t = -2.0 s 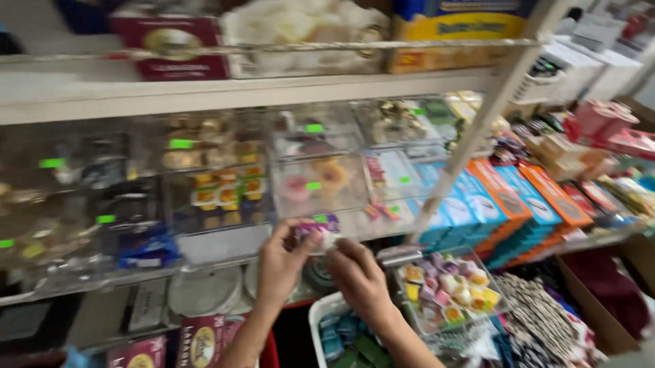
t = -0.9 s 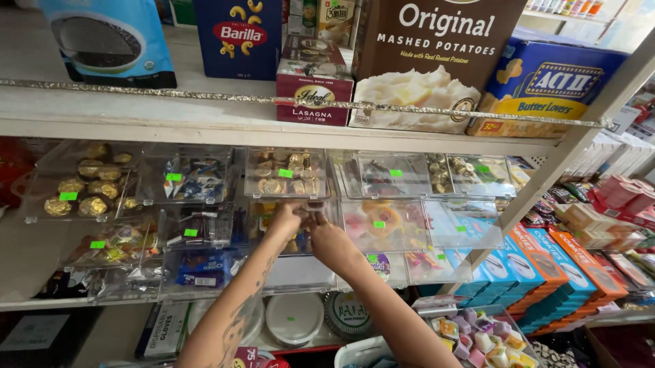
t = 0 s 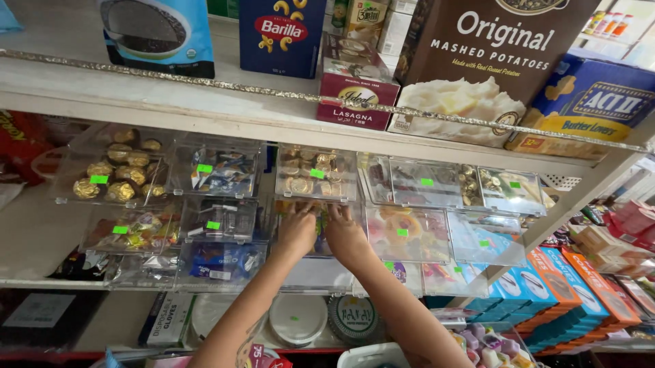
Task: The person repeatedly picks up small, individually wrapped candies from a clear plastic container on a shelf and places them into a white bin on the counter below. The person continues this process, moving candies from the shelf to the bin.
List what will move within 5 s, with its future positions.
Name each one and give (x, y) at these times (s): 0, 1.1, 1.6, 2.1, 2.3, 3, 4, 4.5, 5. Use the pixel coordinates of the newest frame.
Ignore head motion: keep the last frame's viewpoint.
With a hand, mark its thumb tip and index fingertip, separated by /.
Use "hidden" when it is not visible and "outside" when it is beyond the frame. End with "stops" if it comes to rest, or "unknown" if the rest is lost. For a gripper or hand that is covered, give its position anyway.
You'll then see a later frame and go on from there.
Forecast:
jelly cup with orange fruit lid: hidden hidden hidden hidden hidden hidden (460, 303) (318, 231) (300, 220)
left hand: (309, 225)/(317, 207) (308, 227)/(313, 207) (308, 230)/(314, 203) (319, 238)/(317, 211) (393, 300)/(391, 289) outside (461, 304)/(460, 289) (301, 238)/(302, 221) (292, 241)/(294, 235)
right hand: (334, 232)/(333, 219) (319, 237)/(324, 211) (315, 236)/(321, 206) (327, 256)/(328, 232) (409, 315)/(403, 293) outside (464, 316)/(465, 312) (321, 232)/(320, 225) (296, 224)/(297, 218)

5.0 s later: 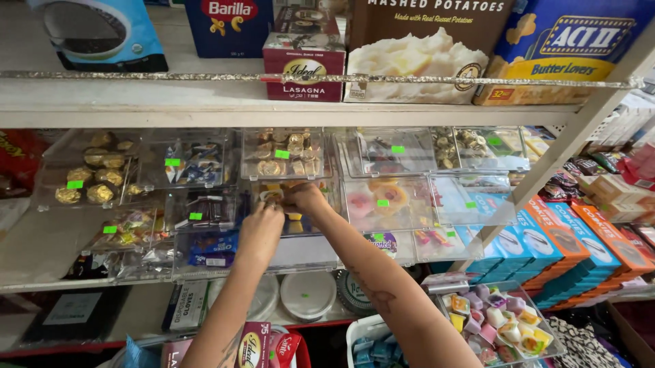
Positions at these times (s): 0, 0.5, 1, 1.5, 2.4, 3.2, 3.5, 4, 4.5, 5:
purple jelly cup: hidden hidden hidden hidden hidden (474, 333) (470, 340) (460, 313) (342, 243) (294, 215)
left hand: (272, 220)/(275, 215) (271, 216)/(277, 206) (272, 219)/(277, 213) (272, 218)/(277, 213) (453, 341)/(460, 332) (469, 340)/(478, 335) (461, 342)/(466, 326) (467, 314)/(465, 302) (340, 248)/(332, 241) (285, 210)/(281, 210)
right hand: (283, 204)/(283, 198) (297, 215)/(297, 205) (301, 215)/(299, 207) (297, 215)/(299, 208) (492, 336)/(487, 333) (474, 338)/(482, 335) (476, 341)/(478, 340) (481, 314)/(477, 309) (353, 246)/(351, 229) (293, 227)/(292, 197)

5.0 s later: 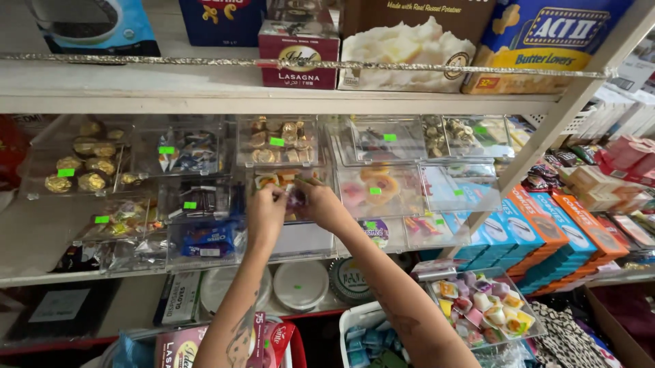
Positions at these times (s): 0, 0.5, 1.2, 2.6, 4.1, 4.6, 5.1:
purple jelly cup: (295, 197) (291, 186) (288, 186) (282, 187) stops
left hand: (287, 192)/(283, 193) (271, 199)/(272, 180) (271, 197)/(273, 188) (298, 213)/(287, 216) (322, 233)/(323, 221) (468, 307)/(467, 305) (472, 325)/(483, 313)
right hand: (294, 208)/(293, 180) (293, 193)/(291, 185) (284, 194)/(281, 176) (310, 206)/(310, 204) (372, 249)/(350, 235) (510, 319)/(505, 313) (497, 315)/(509, 307)

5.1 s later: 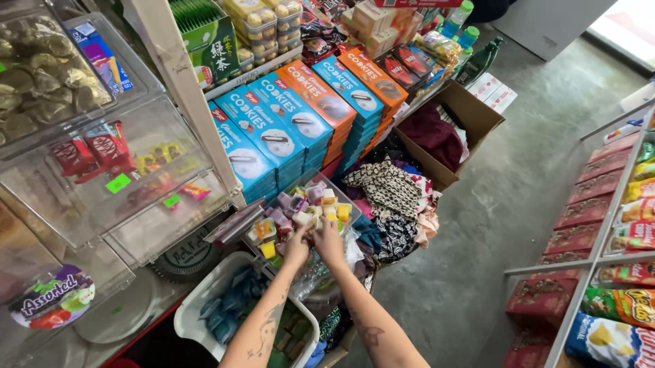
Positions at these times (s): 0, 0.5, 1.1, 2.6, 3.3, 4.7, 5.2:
jelly cup with orange fruit lid: (313, 231) (297, 250) outside outside outside stops
left hand: (304, 241)/(310, 223) (293, 248)/(293, 237) outside outside outside outside outside
right hand: (313, 231)/(321, 215) (304, 247)/(300, 237) outside outside outside outside outside

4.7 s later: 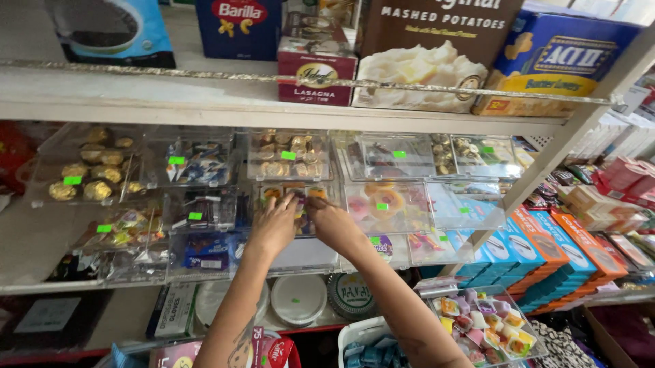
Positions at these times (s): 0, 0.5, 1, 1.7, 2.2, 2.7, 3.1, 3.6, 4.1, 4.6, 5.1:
jelly cup with orange fruit lid: hidden hidden (493, 338) (483, 328) (385, 231) (305, 201) (302, 193) (295, 192) (290, 194) hidden hidden
left hand: (297, 222)/(293, 198) (376, 264)/(387, 234) (475, 342)/(475, 336) (474, 331)/(473, 320) (377, 246)/(373, 227) (308, 219)/(300, 190) (301, 204)/(309, 185) (295, 199)/(297, 183) (294, 204)/(285, 178) (297, 204)/(287, 179) (292, 200)/(281, 174)
right hand: (317, 223)/(309, 210) (393, 278)/(384, 255) (496, 347)/(496, 334) (485, 337)/(496, 325) (386, 246)/(394, 231) (313, 218)/(309, 204) (308, 209)/(303, 190) (303, 200)/(295, 184) (294, 209)/(286, 190) (291, 216)/(286, 189) (287, 209)/(283, 181)

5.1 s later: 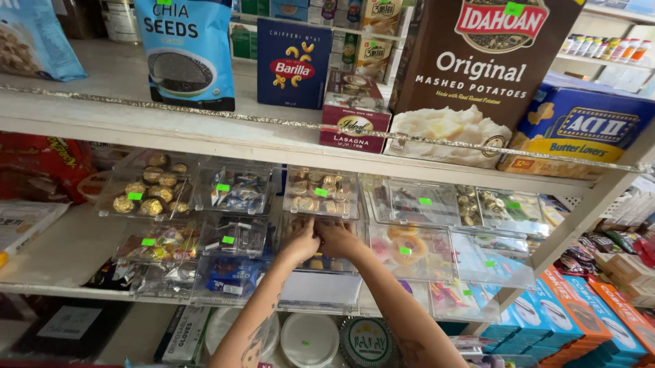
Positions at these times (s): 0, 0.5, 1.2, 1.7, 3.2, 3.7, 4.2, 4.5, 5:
yellow jelly cup: hidden hidden hidden hidden outside outside (498, 351) (430, 290) (328, 234)
left hand: (319, 238)/(311, 212) (315, 235)/(304, 211) (323, 233)/(307, 212) (320, 228)/(304, 209) outside outside outside/(498, 346) (424, 315)/(420, 275) (325, 249)/(315, 223)
right hand: (314, 247)/(312, 219) (312, 242)/(310, 212) (315, 239)/(307, 214) (313, 236)/(305, 214) outside outside (489, 364)/(496, 348) (431, 310)/(437, 294) (333, 262)/(330, 246)

